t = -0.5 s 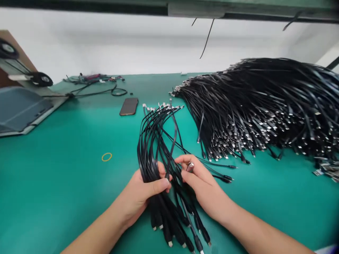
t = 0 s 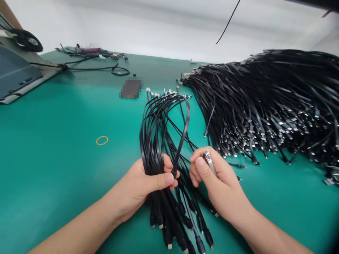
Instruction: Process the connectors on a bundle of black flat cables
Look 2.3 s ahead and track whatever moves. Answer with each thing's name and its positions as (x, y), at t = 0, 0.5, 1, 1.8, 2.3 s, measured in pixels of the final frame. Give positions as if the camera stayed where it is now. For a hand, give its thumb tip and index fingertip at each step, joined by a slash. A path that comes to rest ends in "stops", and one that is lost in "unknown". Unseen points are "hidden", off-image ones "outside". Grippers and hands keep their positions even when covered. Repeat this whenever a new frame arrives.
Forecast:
metal nail clipper: (209, 161) (220, 155) (228, 184) (198, 178) (192, 190)
left hand: (180, 177)/(171, 170) (182, 185)/(169, 171) (175, 171)/(177, 168) (177, 167)/(176, 162) (177, 168)/(166, 174)
right hand: (197, 158)/(193, 166) (210, 153)/(205, 163) (206, 180)/(200, 180) (184, 175)/(177, 174) (176, 191)/(167, 193)

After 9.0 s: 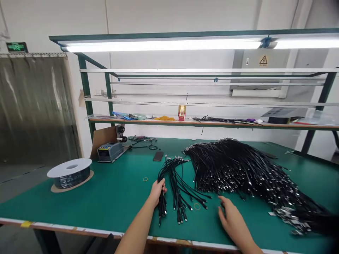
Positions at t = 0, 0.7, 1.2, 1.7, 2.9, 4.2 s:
bundle of black flat cables: (161, 186) (165, 182) (164, 188) (164, 185) (171, 180) (171, 181)
metal nail clipper: (222, 206) (221, 203) (224, 209) (221, 205) (179, 192) (188, 177)
left hand: (164, 177)/(166, 177) (168, 177)/(169, 177) (168, 177)/(169, 177) (168, 177)/(169, 177) (174, 179)/(175, 175) (177, 185)/(174, 183)
right hand: (221, 206)/(219, 197) (216, 205)/(217, 199) (217, 205)/(219, 200) (216, 206)/(218, 201) (174, 191)/(174, 195) (183, 174)/(184, 177)

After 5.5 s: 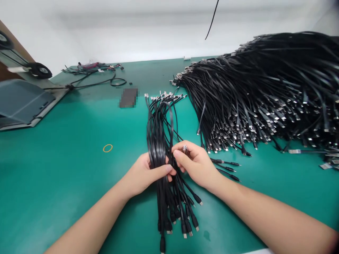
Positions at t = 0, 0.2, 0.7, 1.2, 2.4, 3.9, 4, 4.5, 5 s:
bundle of black flat cables: (159, 159) (157, 157) (155, 157) (155, 157) (148, 157) stops
metal nail clipper: (185, 150) (187, 145) (181, 152) (180, 156) (174, 159) (170, 156) (170, 156) (180, 163) (179, 163)
left hand: (174, 167)/(172, 168) (172, 164)/(168, 165) (170, 163)/(166, 163) (171, 167)/(168, 164) (164, 162)/(158, 158) stops
right hand: (174, 152)/(172, 154) (185, 149)/(173, 139) (178, 155)/(171, 155) (176, 162)/(168, 160) (174, 161)/(171, 151) (169, 158)/(170, 154) (169, 158)/(170, 156) (179, 162)/(177, 159) (178, 169)/(175, 165)

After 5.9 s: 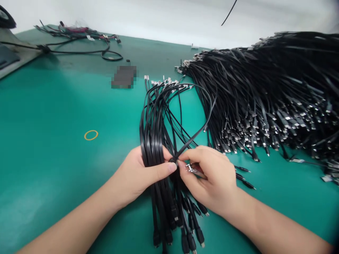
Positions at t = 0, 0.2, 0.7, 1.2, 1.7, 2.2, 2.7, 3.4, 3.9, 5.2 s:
metal nail clipper: (193, 170) (194, 171) (188, 188) (182, 182) (202, 154) (198, 147) (192, 158) (184, 173) (185, 172) (213, 137)
left hand: (178, 164)/(169, 159) (178, 164)/(171, 160) (175, 165)/(170, 160) (172, 164)/(171, 155) (179, 177)/(177, 160) (175, 171)/(172, 159) (172, 167)/(174, 157) (175, 170)/(174, 157) (172, 165)/(171, 159) (177, 166)/(172, 166)
right hand: (182, 163)/(182, 163) (181, 163)/(181, 165) (189, 174)/(181, 177) (170, 185)/(179, 191) (186, 150)/(184, 157) (188, 147)/(186, 146) unknown

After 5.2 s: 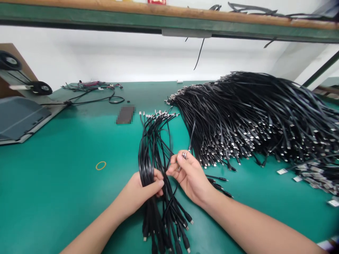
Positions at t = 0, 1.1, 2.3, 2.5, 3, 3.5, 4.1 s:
metal nail clipper: (184, 156) (176, 175) hidden hidden (171, 188) (178, 170) (169, 191)
left hand: (165, 181)/(162, 182) (165, 188)/(157, 191) (165, 185)/(159, 189) (159, 180)/(161, 186) (159, 188)/(163, 176) (152, 197)/(163, 170) (156, 184)/(163, 174)
right hand: (178, 154)/(178, 160) (163, 177)/(167, 174) (160, 244)/(174, 246) (162, 246)/(173, 247) (171, 187)/(164, 183) (179, 172)/(173, 166) (163, 192)/(159, 193)

